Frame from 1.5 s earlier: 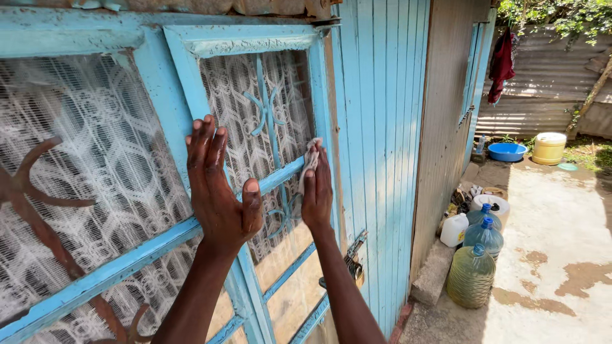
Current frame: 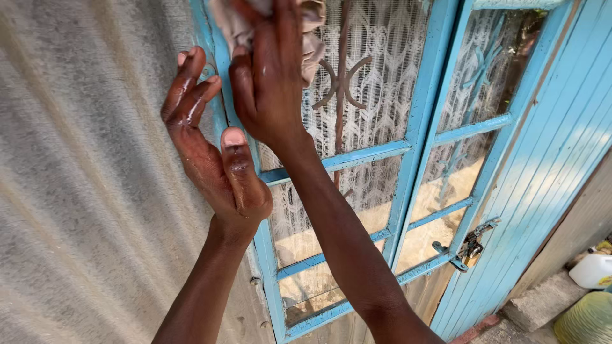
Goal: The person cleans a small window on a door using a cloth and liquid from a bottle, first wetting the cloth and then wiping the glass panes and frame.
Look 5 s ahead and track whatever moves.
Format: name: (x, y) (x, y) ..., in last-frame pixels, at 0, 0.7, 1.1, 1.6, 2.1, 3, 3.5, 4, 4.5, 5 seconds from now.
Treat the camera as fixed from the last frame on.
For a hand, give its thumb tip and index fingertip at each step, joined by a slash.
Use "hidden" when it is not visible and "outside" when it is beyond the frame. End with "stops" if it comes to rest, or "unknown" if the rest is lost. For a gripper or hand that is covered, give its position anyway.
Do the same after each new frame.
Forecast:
pale grey-white cloth: (273, 33) (423, 14) (348, 104) (424, 32) (336, 170) (297, 283) (324, 283) (319, 302) (331, 302) (299, 322)
left hand: (235, 143)/(213, 83) (322, 99)/(308, 44) (324, 94)/(311, 44) (322, 125)/(308, 73) (333, 220)/(330, 171) (286, 295)/(290, 257) (293, 311)/(300, 278) (291, 314)/(301, 277) (302, 312)/(311, 283) (276, 327)/(287, 299)
right hand: (240, 45)/(255, 7) (410, 34)/outside (311, 138)/(323, 93) (394, 60)/(413, 20) (290, 214)/(310, 180) (271, 299)/(294, 271) (311, 293)/(324, 276) (290, 315)/(322, 302) (313, 317)/(336, 303) (279, 334)/(302, 318)

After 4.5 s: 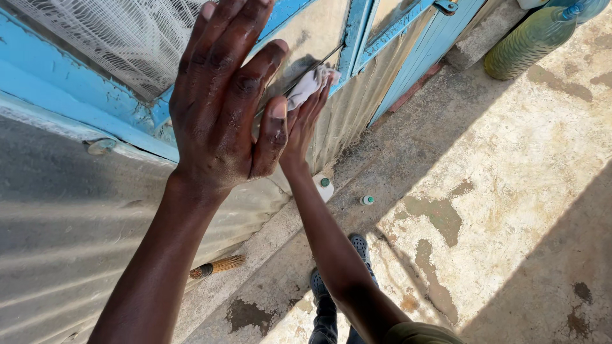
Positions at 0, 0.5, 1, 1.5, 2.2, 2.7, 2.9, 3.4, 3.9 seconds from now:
pale grey-white cloth: (310, 86) (271, 119) (224, 147) (306, 61) (227, 171) (374, 220) (434, 274) outside outside
left hand: (278, 98)/(282, 43) (235, 132)/(244, 83) (225, 129)/(222, 105) (238, 171)/(241, 159) (230, 220)/(220, 205) (364, 264)/(345, 209) (420, 286)/(406, 247) outside outside
right hand: (288, 109)/(317, 87) (250, 137)/(274, 114) (228, 181)/(223, 157) (307, 78)/(315, 55) (230, 180)/(227, 155) (402, 208)/(379, 197) (485, 273)/(441, 253) outside outside

